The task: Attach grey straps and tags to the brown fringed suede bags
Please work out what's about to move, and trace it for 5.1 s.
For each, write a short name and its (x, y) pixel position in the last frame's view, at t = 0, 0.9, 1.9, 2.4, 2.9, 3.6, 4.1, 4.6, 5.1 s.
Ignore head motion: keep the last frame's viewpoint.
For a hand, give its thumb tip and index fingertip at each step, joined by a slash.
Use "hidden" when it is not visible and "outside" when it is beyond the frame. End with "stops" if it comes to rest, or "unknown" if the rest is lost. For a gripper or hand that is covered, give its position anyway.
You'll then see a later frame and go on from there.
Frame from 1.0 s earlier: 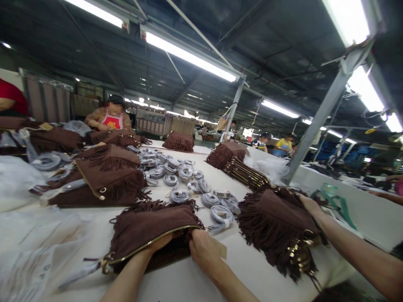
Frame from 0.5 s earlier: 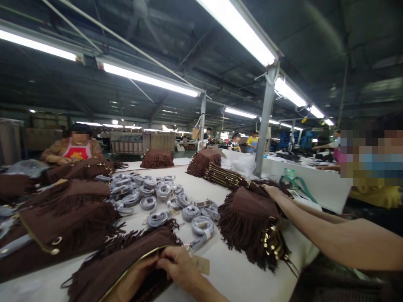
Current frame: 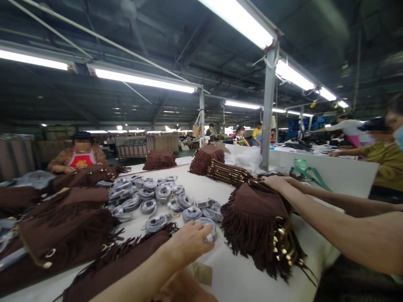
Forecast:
brown fringed suede bag: (123, 270) (130, 286) (113, 291) (107, 295) (105, 295) (106, 291) stops
coiled grey strap: (205, 228) outside outside outside outside outside outside stops
left hand: (206, 248)/(207, 249) (118, 248)/(126, 232) (149, 278)/(161, 277) (158, 261)/(160, 270) (157, 260)/(158, 271) (151, 245)/(150, 257) (163, 266)/(161, 280) (162, 270)/(158, 287) (162, 272)/(160, 288)
right hand: (169, 260)/(168, 250) (153, 300)/outside (155, 275)/(158, 287) (154, 273)/(160, 289) (152, 271)/(158, 283) (168, 269)/(172, 257) (170, 261)/(171, 247) (166, 269)/(166, 258) (166, 272)/(166, 265)

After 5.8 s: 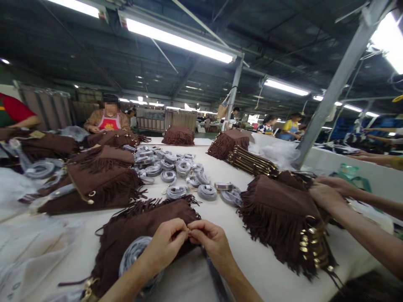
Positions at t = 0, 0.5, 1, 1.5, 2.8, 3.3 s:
brown fringed suede bag: (140, 235) (140, 235) (148, 236) (142, 243) (121, 251) (105, 264)
coiled grey strap: (139, 261) (139, 261) (141, 270) (197, 287) (144, 248) hidden
left hand: (187, 232)/(185, 244) (186, 233)/(186, 244) (140, 236)/(149, 241) (139, 270)/(147, 264) (128, 250)/(136, 252) (120, 272)/(136, 276)
right hand: (190, 232)/(189, 229) (192, 231)/(190, 239) (151, 292)/(140, 277) outside/(216, 284) (187, 245)/(179, 241) (152, 273)/(148, 255)

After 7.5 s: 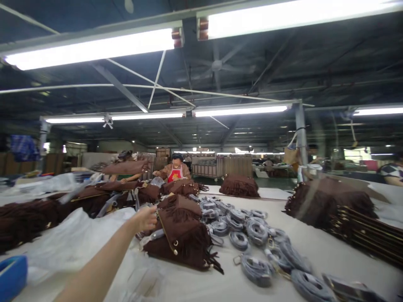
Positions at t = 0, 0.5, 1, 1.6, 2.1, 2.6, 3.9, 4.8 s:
brown fringed suede bag: hidden (183, 233) outside outside outside outside outside outside

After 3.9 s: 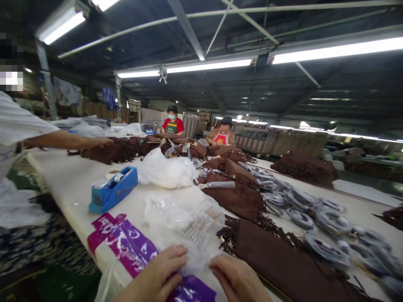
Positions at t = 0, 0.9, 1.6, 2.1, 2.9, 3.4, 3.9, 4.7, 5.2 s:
coiled grey strap: (301, 220) (301, 220) (301, 220) (301, 220) (301, 220) (349, 247) (369, 262) outside outside
thin plastic tag fastener: hidden hidden (283, 249) (327, 261) outside outside hidden hidden hidden
left hand: (175, 273)/(188, 260) (186, 227)/(196, 212) (188, 219)/(190, 223) unknown
right hand: (213, 269)/(210, 277) (194, 220)/(188, 224) (297, 257)/(305, 276) unknown

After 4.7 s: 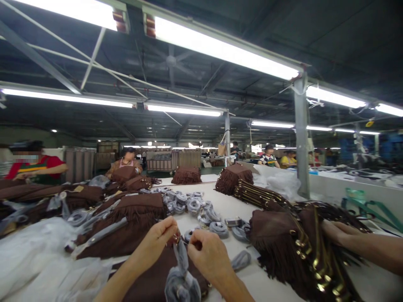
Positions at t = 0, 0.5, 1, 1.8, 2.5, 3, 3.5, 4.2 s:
brown fringed suede bag: (154, 277) (154, 277) (154, 277) (154, 277) (168, 275) (164, 273) (161, 274) (158, 277)
coiled grey strap: (183, 284) (185, 292) (194, 298) outside outside outside outside outside
left hand: (180, 226)/(174, 237) (182, 233)/(179, 242) (197, 246)/(197, 244) (201, 244)/(201, 249) (160, 256)/(158, 266) (172, 277)/(183, 272) (185, 263)/(194, 256) (184, 263)/(193, 252)
right hand: (197, 247)/(191, 252) (192, 248)/(188, 252) (194, 254)/(196, 262) (213, 244)/(209, 249) (188, 287)/(190, 292) (191, 264)/(197, 274) (195, 264)/(202, 274) (197, 269)/(199, 274)

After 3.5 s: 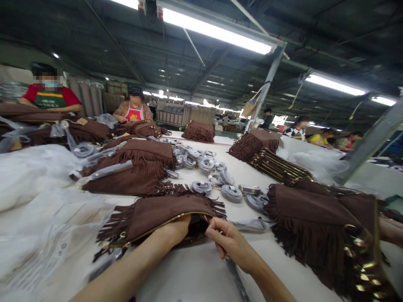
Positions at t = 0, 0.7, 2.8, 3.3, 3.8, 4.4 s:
brown fringed suede bag: (164, 218) (167, 217) (169, 214) (168, 213) (172, 212) (180, 218)
coiled grey strap: (239, 284) (240, 289) outside outside (237, 289) (239, 283)
left hand: (192, 220)/(203, 216) (190, 218)/(201, 209) (191, 210)/(196, 209) (192, 211)/(198, 211) unknown
right hand: (207, 230)/(213, 239) (207, 231)/(209, 236) (208, 223)/(206, 230) (207, 223)/(202, 227) (211, 220)/(208, 222) (226, 212)/(220, 206)

